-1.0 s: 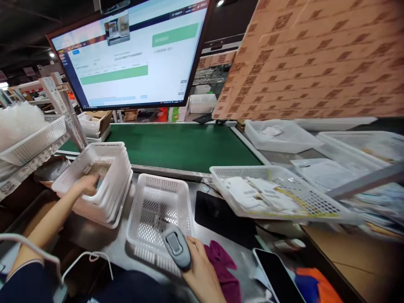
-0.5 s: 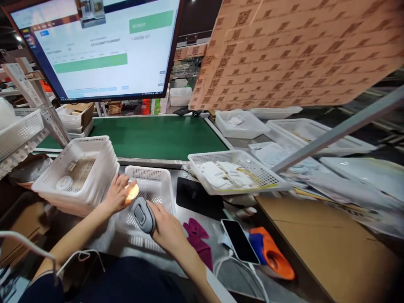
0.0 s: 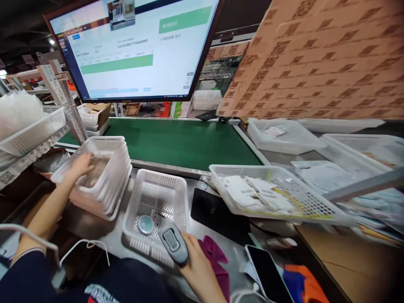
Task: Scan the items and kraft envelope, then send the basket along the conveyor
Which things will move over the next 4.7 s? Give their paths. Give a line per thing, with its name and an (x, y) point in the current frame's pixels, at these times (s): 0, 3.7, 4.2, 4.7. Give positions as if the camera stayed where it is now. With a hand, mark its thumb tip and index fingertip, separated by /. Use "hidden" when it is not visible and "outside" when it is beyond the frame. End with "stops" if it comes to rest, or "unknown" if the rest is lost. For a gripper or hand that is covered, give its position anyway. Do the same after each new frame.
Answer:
gray barcode scanner: (174, 243) hidden (313, 189) (180, 233)
right hand: (179, 256)/(171, 231) outside unknown

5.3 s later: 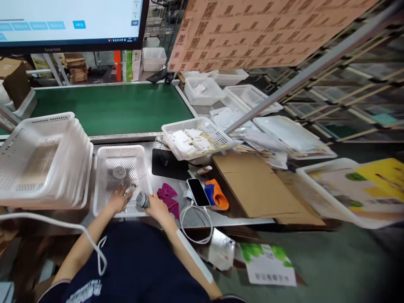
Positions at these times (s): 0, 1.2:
gray barcode scanner: (143, 200) (130, 206)
left hand: (123, 207)/(131, 191) (117, 204)/(118, 191)
right hand: (149, 209)/(147, 200) (136, 215)/(135, 207)

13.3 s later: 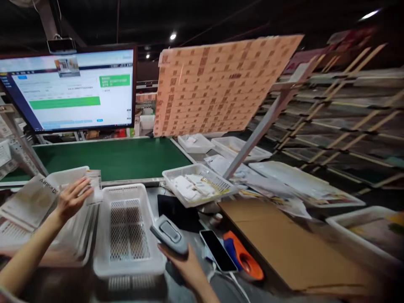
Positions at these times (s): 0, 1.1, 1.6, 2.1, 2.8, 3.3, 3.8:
gray barcode scanner: (169, 236) (153, 233) (152, 241) (156, 222) (145, 232) (151, 247) (162, 253)
small clear packet with white label: (94, 187) (116, 240) (116, 240) (116, 240) hidden hidden hidden
flat kraft product package: (32, 200) (32, 200) (47, 188) (60, 177) (111, 214) (110, 210) (107, 206)
left hand: (84, 189)/(91, 188) (69, 196)/(68, 185) unknown
right hand: (153, 244)/(157, 231) (146, 244)/(145, 239) (145, 250)/(145, 241) (147, 231)/(144, 223) (134, 240)/(135, 233) (147, 258)/(149, 248) (156, 261)/(159, 254)

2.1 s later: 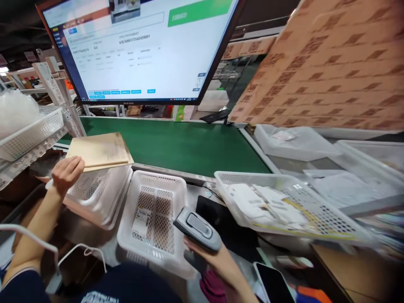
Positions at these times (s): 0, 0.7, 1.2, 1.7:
gray barcode scanner: (197, 231) (179, 235) (181, 249) (194, 262)
flat kraft product package: (98, 151) (141, 200) (140, 194) (138, 189)
left hand: (82, 163)/(84, 165) (113, 198)/(134, 200) (133, 198)/(129, 197) (131, 186)/(127, 198)
right hand: (183, 237)/(179, 224) (163, 237)/(165, 228) (174, 259)/(178, 248) (184, 266)/(189, 259)

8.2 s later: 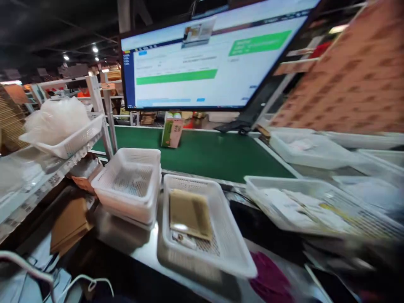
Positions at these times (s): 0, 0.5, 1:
large kraft mailing envelope: hidden (215, 162) (209, 220)

